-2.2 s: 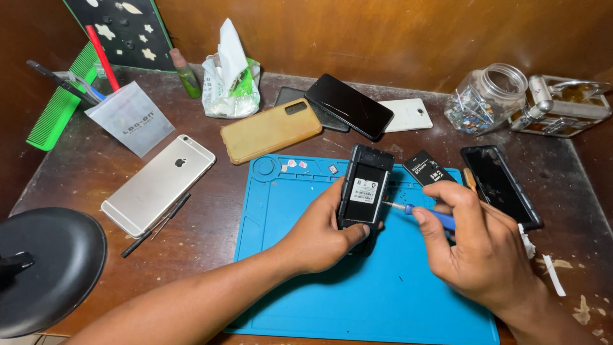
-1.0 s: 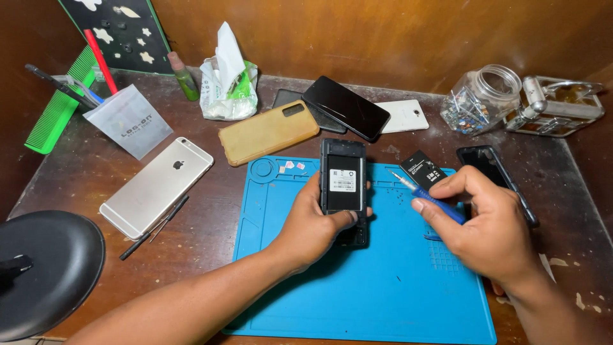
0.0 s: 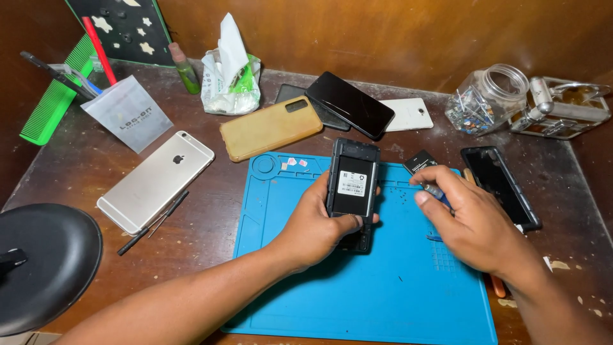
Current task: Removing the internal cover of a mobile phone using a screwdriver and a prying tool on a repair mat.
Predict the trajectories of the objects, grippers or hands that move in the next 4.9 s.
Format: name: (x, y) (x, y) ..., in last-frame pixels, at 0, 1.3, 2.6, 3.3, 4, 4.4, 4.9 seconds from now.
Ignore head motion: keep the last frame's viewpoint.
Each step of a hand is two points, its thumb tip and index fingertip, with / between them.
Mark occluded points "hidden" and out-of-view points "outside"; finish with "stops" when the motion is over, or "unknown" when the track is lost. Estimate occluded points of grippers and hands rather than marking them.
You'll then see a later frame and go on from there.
black phone with open back: (351, 195) (356, 194) (364, 192) (367, 194) (368, 194) (374, 204) (375, 216)
blue-handled screwdriver: (436, 193) hidden (397, 241) (383, 235) (384, 234) (395, 233) (390, 227)
left hand: (364, 218)/(363, 176) (369, 221)/(370, 174) (367, 201)/(378, 186) (367, 200)/(382, 187) (368, 200)/(382, 186) (376, 223)/(389, 197) (374, 232)/(384, 207)
right hand: (421, 195)/(415, 184) (421, 185)/(413, 181) (387, 248)/(400, 232) (375, 245)/(386, 225) (374, 243)/(382, 225) (383, 238)/(396, 219) (392, 236)/(393, 225)

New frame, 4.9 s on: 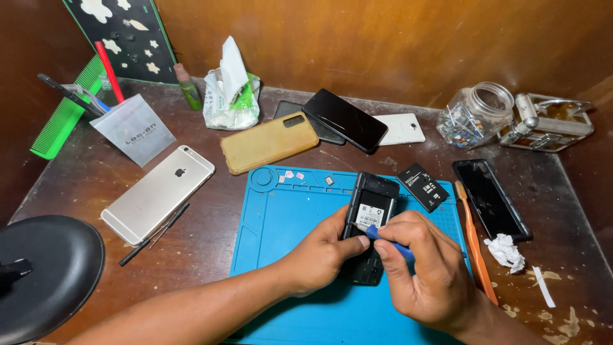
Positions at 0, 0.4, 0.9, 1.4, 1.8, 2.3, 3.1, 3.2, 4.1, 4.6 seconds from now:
blue-handled screwdriver: (381, 237) (381, 236) (378, 231) (374, 225) (379, 222) (383, 228) (381, 228) (380, 230) (387, 222) (387, 225)
left hand: (367, 242)/(378, 218) (368, 241)/(379, 218) (366, 241)/(372, 224) (365, 240)/(369, 224) (366, 241)/(372, 225) (364, 243)/(376, 233) (366, 244)/(379, 229) (365, 243)/(379, 228) stops
right hand: (383, 245)/(383, 235) (375, 249)/(381, 227) (372, 243)/(375, 226) (377, 224)/(376, 222) (381, 226)/(381, 213) (382, 225)/(378, 216) (377, 231)/(381, 220) (377, 227)/(379, 220) (389, 213)/(392, 208) (381, 235)/(394, 200)

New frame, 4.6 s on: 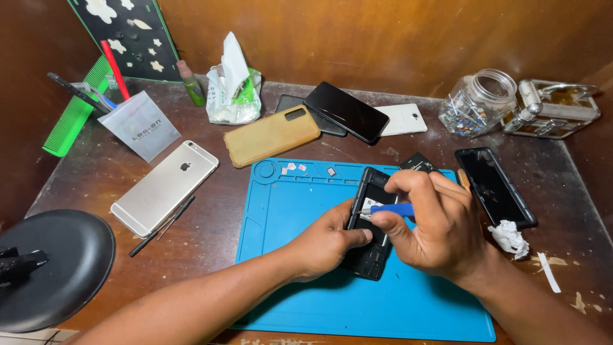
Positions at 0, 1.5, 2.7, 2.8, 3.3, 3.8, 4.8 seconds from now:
black phone with open back: (369, 223) (369, 225) (342, 194) (344, 194) (348, 198) (350, 200) (352, 202)
blue-handled screwdriver: (386, 210) (380, 216) (428, 195) (428, 195) (439, 198) (437, 193) (434, 184)
left hand: (370, 234)/(380, 213) (370, 236)/(381, 216) (349, 203)/(353, 177) (351, 204)/(355, 178) (354, 215)/(361, 182) (345, 195)/(370, 180) (354, 220)/(366, 187)
right hand: (380, 220)/(393, 187) (370, 220)/(381, 200) (440, 202)/(408, 190) (441, 200)/(406, 190) (417, 196)/(421, 202) (415, 197)/(415, 196) (423, 188)/(424, 169)

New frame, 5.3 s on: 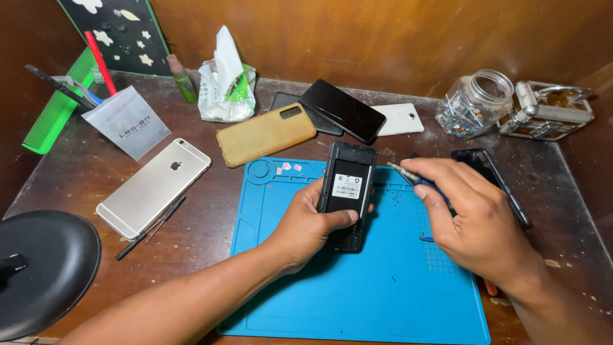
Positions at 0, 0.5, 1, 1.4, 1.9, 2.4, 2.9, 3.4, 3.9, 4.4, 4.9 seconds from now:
black phone with open back: (346, 197) (346, 196) (348, 197) (350, 198) (351, 201) (354, 206) stops
blue-handled screwdriver: (417, 180) (429, 186) (408, 194) (408, 196) (410, 198) (412, 200) (408, 200) (407, 198) (408, 198) (407, 205) (410, 207)
left hand: (358, 215)/(361, 185) (356, 216)/(356, 181) (357, 217)/(361, 193) (358, 219)/(365, 195) (361, 222)/(368, 200) (362, 227)/(372, 205) (361, 223)/(368, 201) (361, 225)/(369, 204) (360, 225)/(370, 202) (368, 228)/(362, 210) (367, 229)/(362, 209)
right hand: (422, 187)/(406, 165) (421, 191)/(427, 177) (403, 200)/(405, 187) (400, 204)/(403, 189) (402, 202)/(403, 193) (406, 205)/(413, 193) (407, 209)/(411, 186) (407, 198)/(412, 185) (403, 203)/(409, 187) (400, 214)/(406, 197) (401, 214)/(407, 193)

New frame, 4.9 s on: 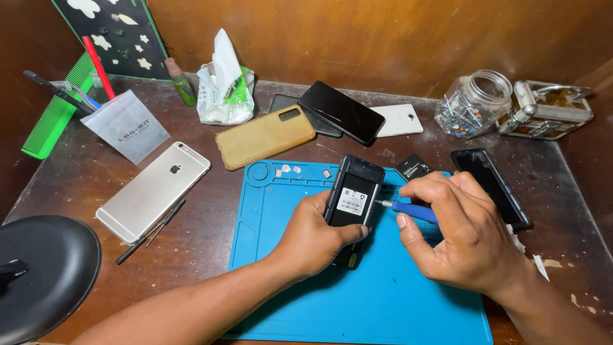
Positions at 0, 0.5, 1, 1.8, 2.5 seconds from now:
black phone with open back: (351, 210) (353, 211) (351, 210) (350, 208) (337, 199)
blue-handled screwdriver: (409, 209) (410, 205) (406, 206) (405, 203) (426, 196)
left hand: (367, 230)/(362, 211) (366, 232)/(361, 213) (365, 230)/(363, 208) (366, 228)/(361, 208) (359, 212)/(349, 188)
right hand: (400, 216)/(406, 195) (405, 212)/(409, 193) (400, 208)/(400, 202) (405, 207)/(402, 198) (433, 204)/(408, 184)

